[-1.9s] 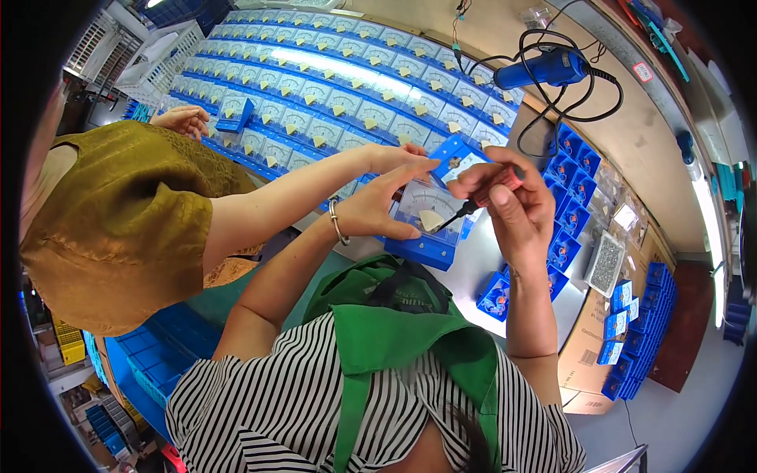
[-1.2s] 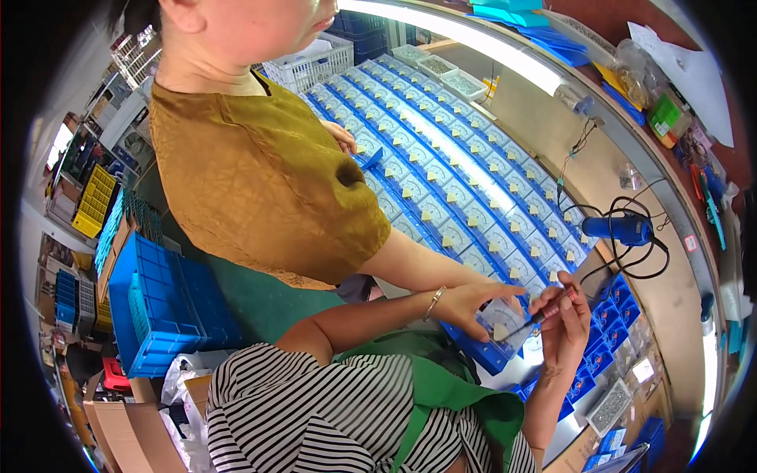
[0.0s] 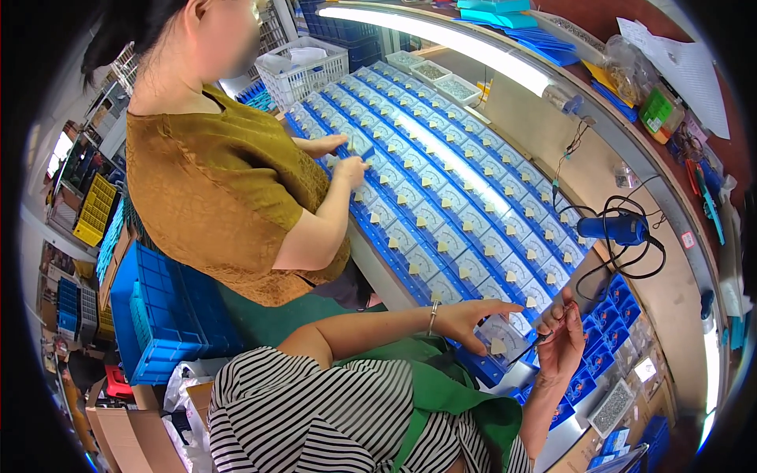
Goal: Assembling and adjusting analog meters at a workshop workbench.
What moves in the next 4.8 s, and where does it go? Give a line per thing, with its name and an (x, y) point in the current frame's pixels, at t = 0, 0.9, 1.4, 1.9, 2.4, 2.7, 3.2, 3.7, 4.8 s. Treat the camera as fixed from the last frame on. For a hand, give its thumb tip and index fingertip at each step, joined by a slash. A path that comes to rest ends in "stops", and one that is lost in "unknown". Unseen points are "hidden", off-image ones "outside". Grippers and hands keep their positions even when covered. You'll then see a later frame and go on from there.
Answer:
red-handled screwdriver: (542, 338) hidden hidden hidden hidden hidden hidden hidden outside
blue analog meter with clear cover: (494, 349) (507, 340) (494, 342) (486, 345) (482, 346) (490, 351) (486, 352) (482, 353) (490, 366)
blue analog meter without cover: (534, 350) (534, 350) (536, 346) (531, 347) (531, 343) (553, 355) (546, 364) (526, 359) outside
left hand: (482, 357)/(522, 308) (489, 347)/(525, 300) (478, 346)/(514, 304) (469, 351)/(508, 310) (466, 350)/(502, 308) (476, 355)/(511, 310) unknown
right hand: (575, 311)/(566, 289) (492, 358)/(492, 355) (532, 359)/(555, 351) (527, 364)/(554, 346) (517, 362)/(548, 345) (539, 365)/(558, 358) (546, 382)/(558, 373) (508, 367)/(506, 366) (582, 469)/(582, 470)

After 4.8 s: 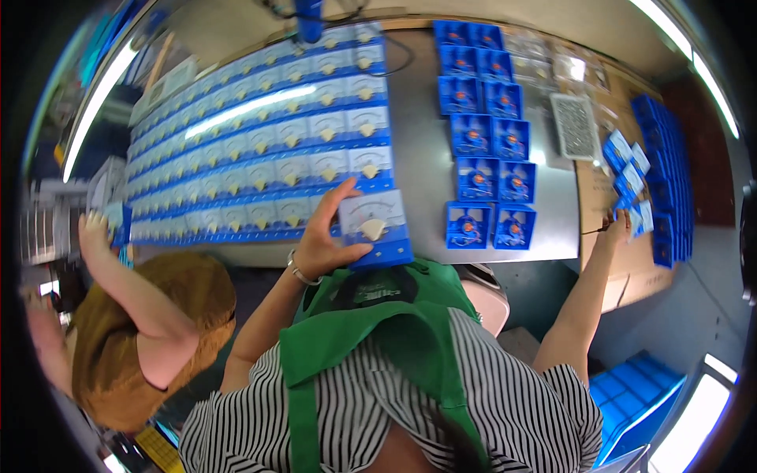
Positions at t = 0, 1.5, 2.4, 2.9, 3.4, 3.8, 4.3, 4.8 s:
red-handled screwdriver: (601, 229) hidden (363, 200) (360, 206) (352, 229) (356, 220) (358, 220) (364, 216)
blue analog meter with clear cover: (375, 228) (324, 204) (325, 208) (323, 212) (326, 215) stops
left hand: (366, 248)/(350, 180) (343, 227)/(328, 152) (341, 223)/(325, 158) (343, 226)/(326, 163) (347, 231)/(329, 167) (349, 232)/(330, 169) (344, 233)/(326, 170) (343, 234)/(323, 172)
right hand: (619, 206)/(621, 206) (375, 218)/(369, 211) (361, 201)/(367, 174) (354, 207)/(372, 179) (339, 242)/(340, 213) (336, 230)/(366, 205) (349, 237)/(356, 213) (356, 220)/(369, 198)

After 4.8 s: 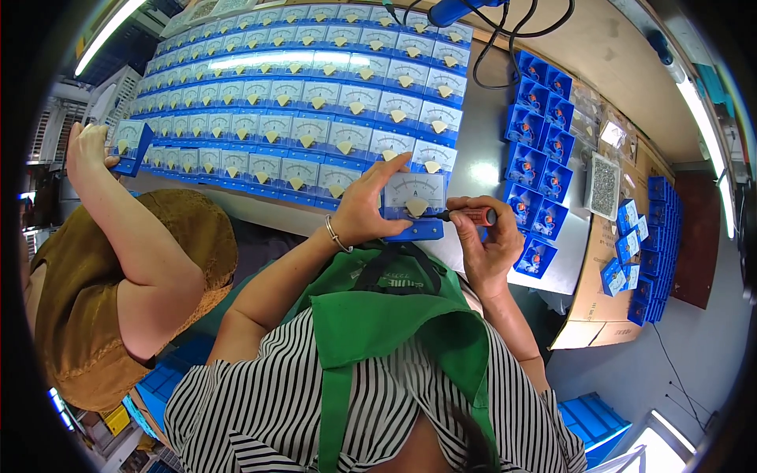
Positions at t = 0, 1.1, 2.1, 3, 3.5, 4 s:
red-handled screwdriver: (459, 216) hidden hidden hidden (485, 212) hidden
blue analog meter with clear cover: (414, 206) (439, 210) (500, 122) (502, 58) stops
blue analog meter with clear cover: (434, 161) (434, 161) (434, 161) (436, 156) (452, 171) (452, 185)
left hand: (405, 223)/(407, 155) (427, 230)/(426, 149) (408, 206)/(419, 162) (416, 184)/(430, 149) (432, 189)/(446, 142) (431, 208)/(438, 131)
right hand: (448, 217)/(470, 201) (437, 229)/(434, 217) (488, 129)/(492, 135) (499, 96)/(502, 91) (474, 204)/(469, 204) (446, 205)/(441, 197)

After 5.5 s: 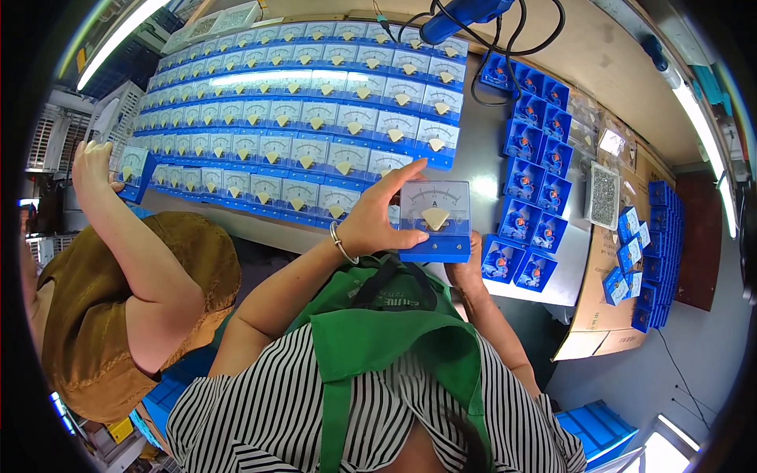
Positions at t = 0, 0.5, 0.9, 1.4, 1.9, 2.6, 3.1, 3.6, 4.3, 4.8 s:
red-handled screwdriver: hidden (471, 214) (468, 216) (476, 220) (442, 245) (449, 226) (460, 231) (496, 221) hidden hidden
blue analog meter with clear cover: (434, 221) (424, 212) (420, 213) (426, 214) (415, 213) (416, 215) (416, 219) (419, 212) (493, 104) (495, 97)
blue analog meter with clear cover: (436, 143) (436, 143) (436, 143) (436, 143) (436, 143) (436, 143) (436, 143) (436, 143) (435, 152) (448, 168)
left hand: (419, 240)/(422, 163) (412, 227)/(417, 163) (411, 229)/(414, 162) (415, 231)/(418, 164) (406, 228)/(411, 166) (411, 232)/(413, 167) (407, 234)/(409, 169) (408, 227)/(413, 168) (420, 166)/(432, 131) (436, 182)/(442, 132)
right hand: (437, 239)/(433, 231) (473, 215)/(485, 191) (461, 218)/(482, 198) (472, 219)/(495, 202) (429, 256)/(434, 233) (425, 234)/(466, 216) (451, 234)/(472, 220) (504, 210)/(505, 201) (478, 105)/(482, 107) (462, 199)/(457, 200)

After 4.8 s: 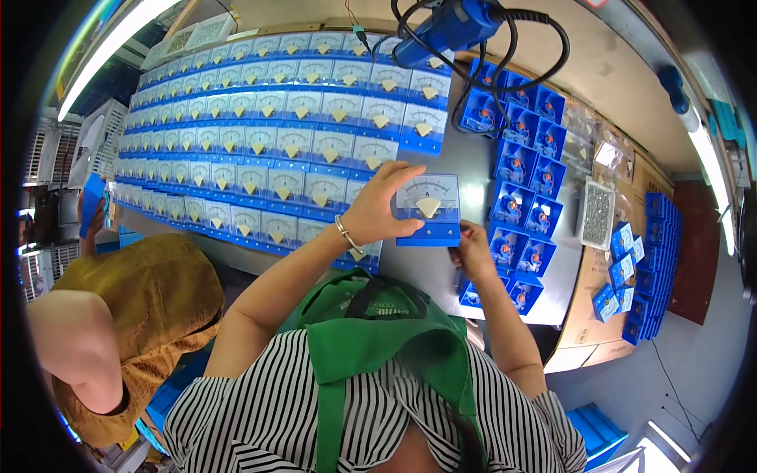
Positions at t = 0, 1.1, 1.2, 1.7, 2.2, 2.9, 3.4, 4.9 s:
red-handled screwdriver: hidden hidden hidden hidden (444, 263) (445, 243) (444, 240) (391, 275)
blue analog meter with clear cover: (427, 209) (410, 269) (407, 270) (394, 264) (377, 263) (376, 261) (375, 259) (353, 262)
left hand: (415, 223)/(421, 168) (398, 282)/(403, 204) (395, 282)/(399, 204) (388, 277)/(385, 202) (378, 271)/(370, 208) (376, 271)/(368, 208) (374, 270)/(366, 206) (355, 276)/(344, 209)
right hand: (445, 232)/(440, 232) (416, 277)/(417, 257) (415, 274)/(414, 262) (416, 259)/(411, 254) (439, 251)/(434, 231) (438, 239)/(435, 211) (438, 239)/(433, 214) (391, 279)/(403, 251)

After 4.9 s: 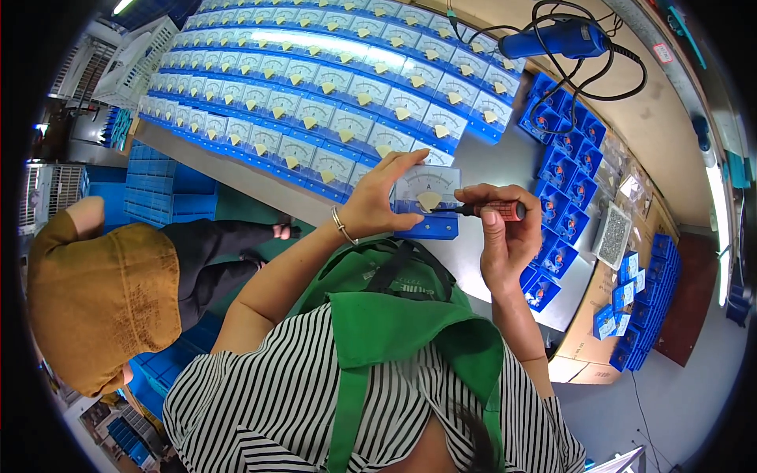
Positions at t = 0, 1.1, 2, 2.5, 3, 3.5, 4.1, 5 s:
red-handled screwdriver: (483, 209) (464, 225) (470, 230) (490, 242) hidden hidden hidden hidden
blue analog meter with clear cover: (427, 201) (427, 208) (425, 210) (440, 208) (451, 218) (449, 215) (448, 213) (527, 151)
left hand: (417, 220)/(425, 151) (417, 227)/(433, 159) (412, 227)/(427, 158) (425, 226)/(433, 149) (436, 237)/(442, 159) unknown
right hand: (484, 212)/(499, 189) (448, 232)/(473, 207) (467, 232)/(480, 218) (478, 225)/(473, 217) (449, 237)/(448, 227) (447, 235)/(446, 231) (446, 231)/(447, 227) (507, 170)/(515, 164)

